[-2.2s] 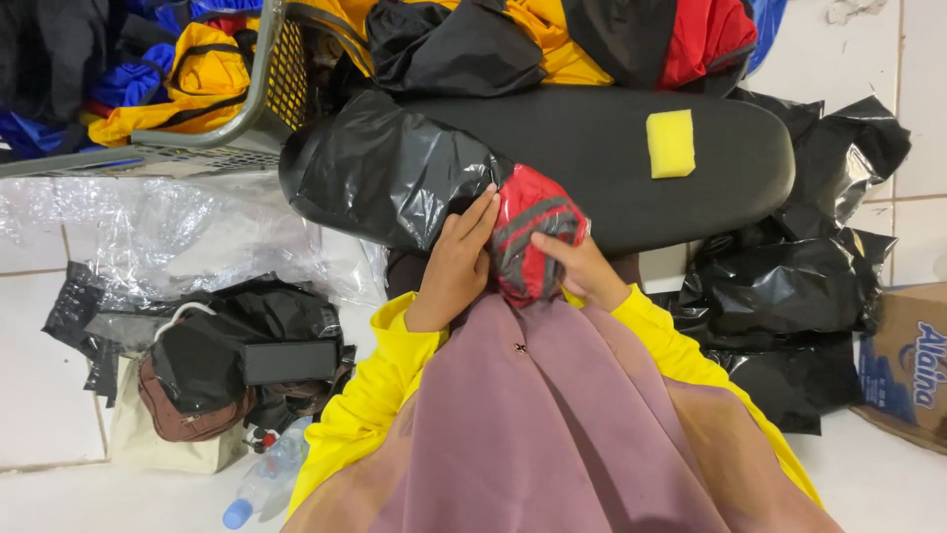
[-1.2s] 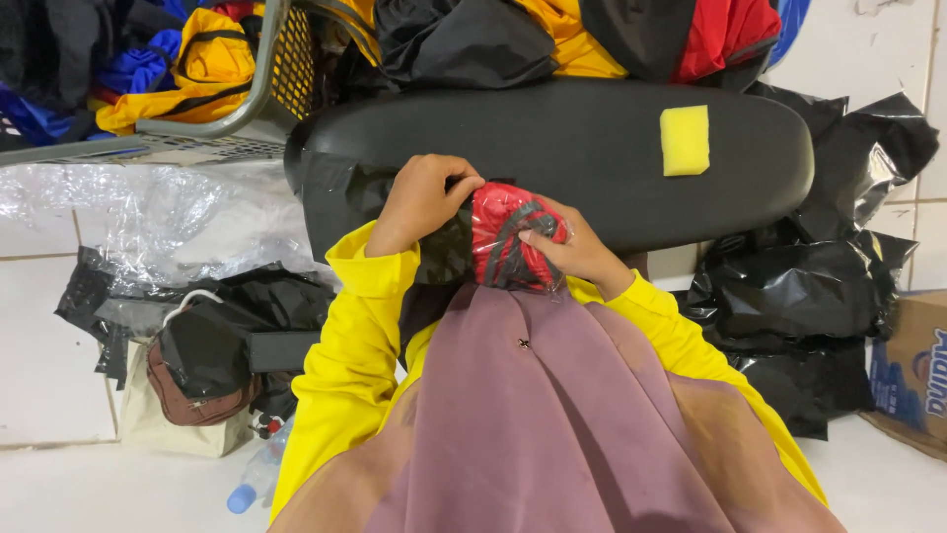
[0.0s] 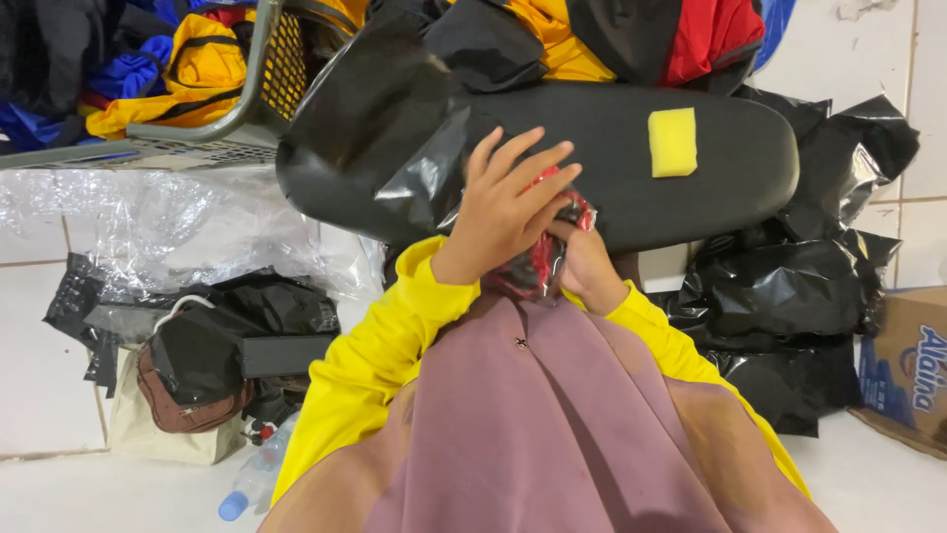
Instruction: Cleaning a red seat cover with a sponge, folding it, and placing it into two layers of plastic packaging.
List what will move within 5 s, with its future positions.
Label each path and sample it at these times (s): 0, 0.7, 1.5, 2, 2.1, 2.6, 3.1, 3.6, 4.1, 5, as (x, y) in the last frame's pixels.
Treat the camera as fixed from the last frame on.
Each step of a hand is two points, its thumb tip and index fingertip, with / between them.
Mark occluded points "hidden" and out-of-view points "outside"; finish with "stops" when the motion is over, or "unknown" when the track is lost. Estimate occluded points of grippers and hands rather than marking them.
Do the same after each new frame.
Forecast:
red and grey seat cover in clear plastic: (547, 244) (512, 220) (519, 217) (509, 226) (511, 241) (538, 240) (557, 233) (556, 221) (541, 220) (544, 207)
black plastic mailer bag: (388, 136) (419, 127) (386, 157) (383, 155) (391, 158) (428, 113) (524, 95) (515, 97) (489, 111) (475, 122)
left hand: (560, 198)/(570, 179) (453, 236)/(435, 221) (485, 194)/(483, 165) (480, 172)/(480, 166) (491, 181)/(495, 174) (525, 214)/(532, 211) (495, 232)/(467, 185) (516, 236)/(515, 233) (503, 233)/(485, 189) (510, 233)/(502, 190)
right hand: (536, 219)/(537, 205) (507, 235)/(511, 214) (503, 233)/(506, 216) (508, 223)/(505, 219) (503, 234)/(496, 214) (534, 228)/(533, 234) (572, 196)/(583, 186) (523, 215)/(552, 196) (566, 206)/(546, 191) (576, 248)/(600, 224)

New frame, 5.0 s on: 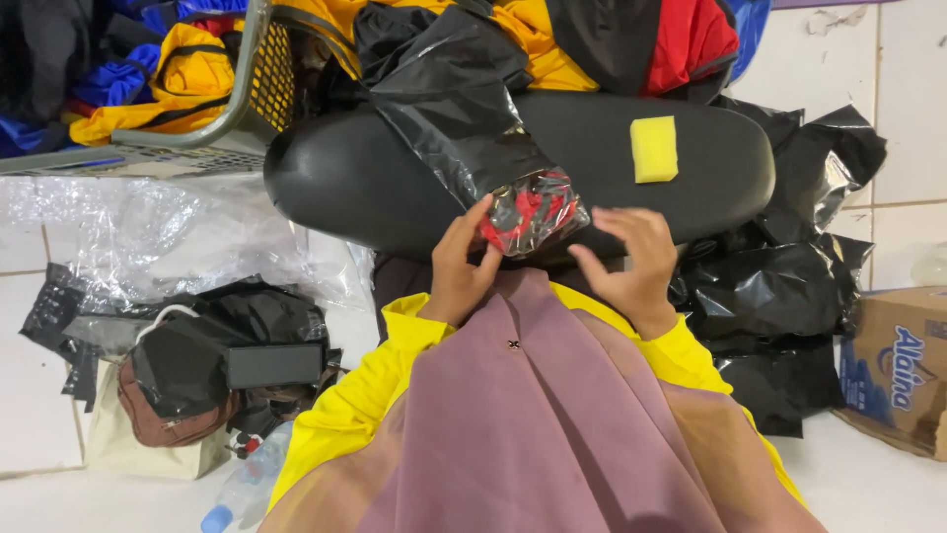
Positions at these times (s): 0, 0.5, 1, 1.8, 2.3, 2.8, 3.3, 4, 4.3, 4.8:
red and grey seat cover in clear plastic: (530, 213) (487, 217) (478, 223) hidden hidden hidden hidden hidden hidden hidden
black plastic mailer bag: (462, 130) (445, 133) (442, 135) (451, 160) (464, 189) (483, 204) (473, 211) (463, 202) (464, 186) (460, 179)
left hand: (497, 239)/(489, 196) (470, 253)/(444, 210) (478, 246)/(482, 247) (478, 294)/(476, 307) (407, 220)/(443, 197) (446, 263)/(462, 249) (439, 274)/(444, 260) (460, 251)/(440, 225) (496, 212)/(482, 165) (492, 204)/(481, 157)
right hand: (562, 252)/(584, 229) (489, 218)/(472, 211) (505, 234)/(472, 225) (480, 242)/(489, 253) (559, 233)/(530, 218) (545, 239)/(532, 222) (550, 247)/(526, 245) (515, 201)/(520, 207) (507, 191)/(515, 192) (500, 187)/(509, 183)

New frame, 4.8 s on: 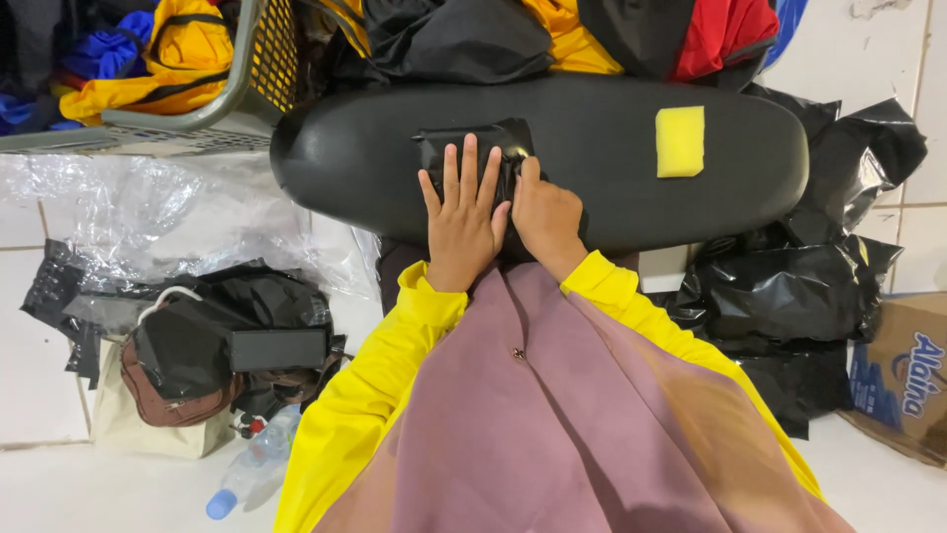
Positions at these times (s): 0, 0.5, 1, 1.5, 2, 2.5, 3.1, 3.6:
black plastic mailer bag: (476, 170) (475, 164) (474, 167) (484, 167) (530, 170) stops
left hand: (510, 200)/(501, 149) (509, 190)/(496, 140) (508, 188)/(495, 137) (508, 188)/(491, 140) (448, 225)/(442, 163) (543, 189)/(537, 136) (542, 186)/(533, 135) (534, 187)/(526, 134)
right hand: (518, 179)/(528, 175) (512, 170)/(523, 170) (512, 169)/(524, 172) (515, 194)/(540, 150) (577, 209)/(539, 188) (528, 195)/(543, 141) (518, 192)/(532, 138) (531, 186)/(546, 137)

